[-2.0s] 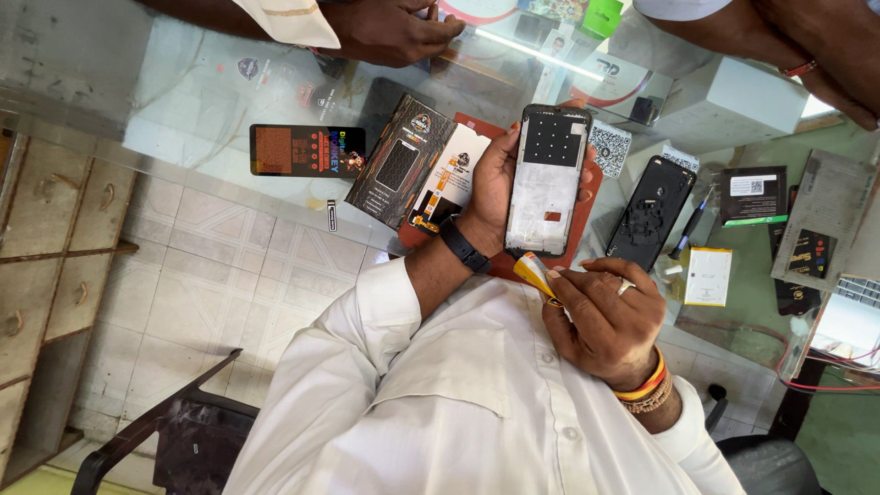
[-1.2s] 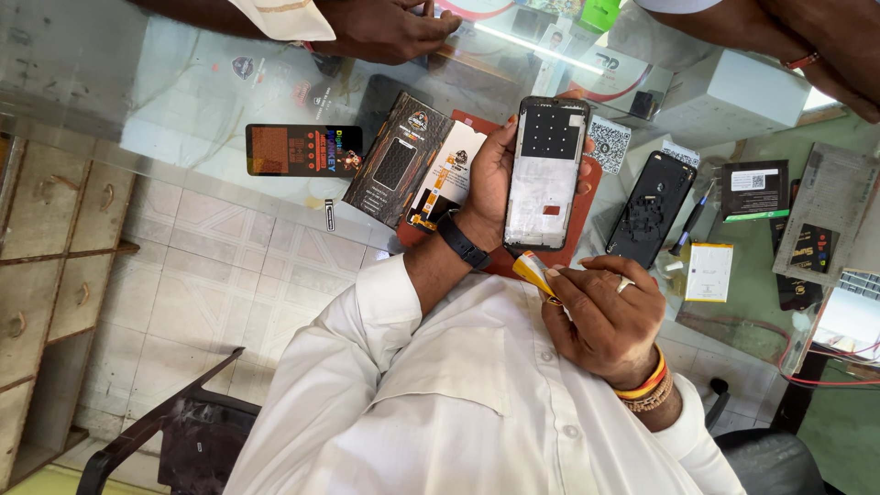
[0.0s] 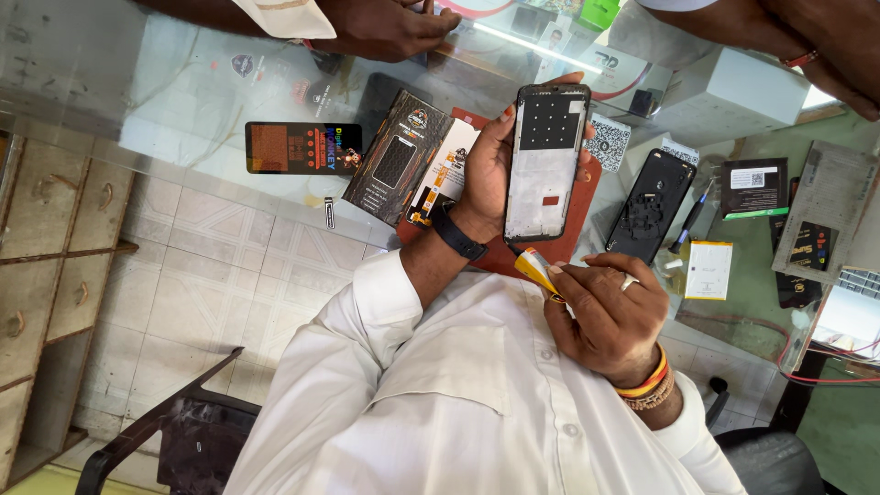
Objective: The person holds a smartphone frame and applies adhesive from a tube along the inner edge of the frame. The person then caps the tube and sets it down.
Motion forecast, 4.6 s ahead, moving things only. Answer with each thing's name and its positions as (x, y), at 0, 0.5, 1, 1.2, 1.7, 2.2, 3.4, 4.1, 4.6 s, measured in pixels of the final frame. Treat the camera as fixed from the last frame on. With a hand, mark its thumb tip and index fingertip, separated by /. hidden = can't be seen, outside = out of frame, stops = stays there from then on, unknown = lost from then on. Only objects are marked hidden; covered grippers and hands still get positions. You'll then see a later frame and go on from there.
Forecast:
yellow adhesive tube: (536, 271) (539, 270) (539, 270) (541, 269) (542, 268) (543, 267) (549, 262) (552, 263) (556, 261)
right hand: (551, 285)/(555, 268) (555, 285)/(557, 268) (553, 283)/(556, 268) (555, 282)/(559, 267) (556, 281)/(560, 268) (558, 282)/(561, 267) (562, 277)/(567, 263) (566, 278)/(570, 263) (571, 273)/(574, 261)

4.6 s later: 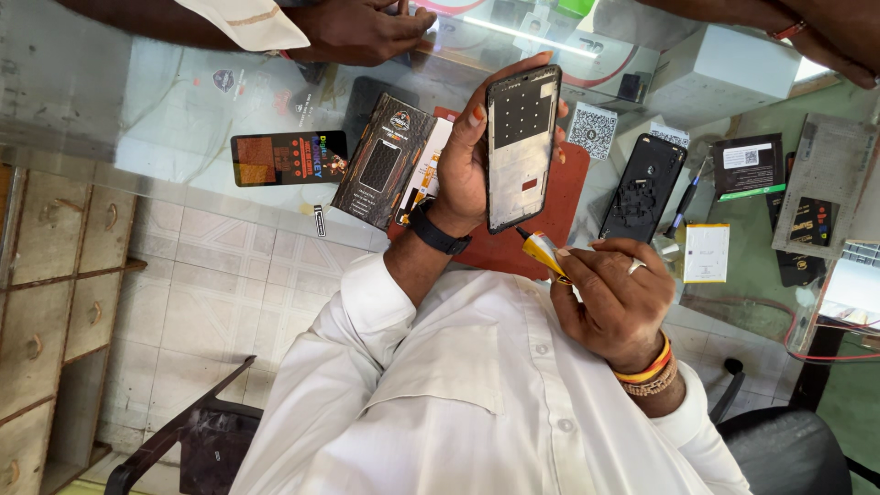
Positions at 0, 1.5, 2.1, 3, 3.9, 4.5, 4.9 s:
yellow adhesive tube: (545, 254) (555, 247) (559, 245) (560, 244) (566, 241) stops
right hand: (561, 265)/(562, 253) (570, 258)/(572, 246) (573, 255)/(577, 245) (576, 257)/(578, 244) (580, 253)/(584, 241) (582, 252)/(587, 240) (585, 249)/(587, 235)

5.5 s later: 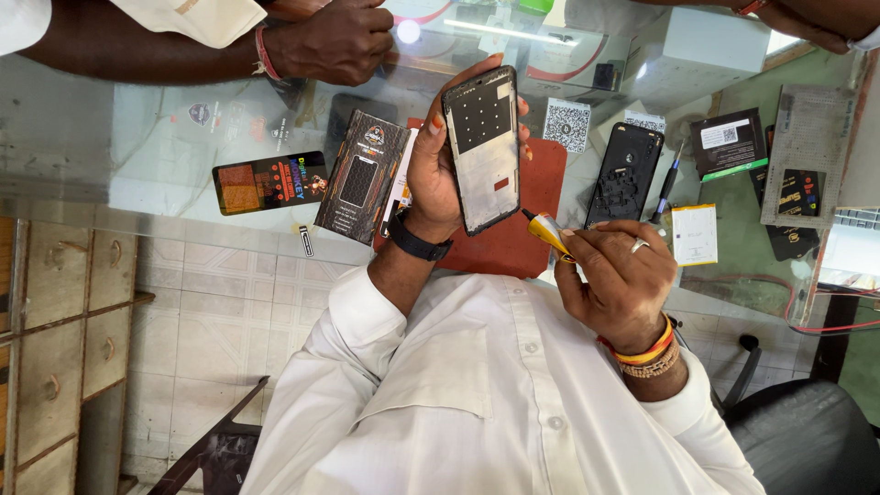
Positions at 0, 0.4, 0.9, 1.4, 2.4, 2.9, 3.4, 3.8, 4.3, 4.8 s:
black and silver smartphone frame: (484, 148) (482, 147) (495, 157) (507, 168) stops
yellow adhesive tube: (549, 234) (546, 243) (580, 157) (547, 133) stops
left hand: (433, 117)/(493, 68) (429, 116)/(487, 63) (442, 118)/(499, 88) (449, 137)/(501, 102) (456, 141)/(513, 101) (456, 139)/(512, 104) (457, 141)/(513, 101) (457, 141)/(512, 101) (457, 140)/(511, 107) (458, 142)/(511, 109)
right hand: (566, 245)/(566, 232) (567, 255)/(567, 244) (590, 175)/(609, 157) (553, 151)/(569, 128) (553, 156)/(566, 133) stops

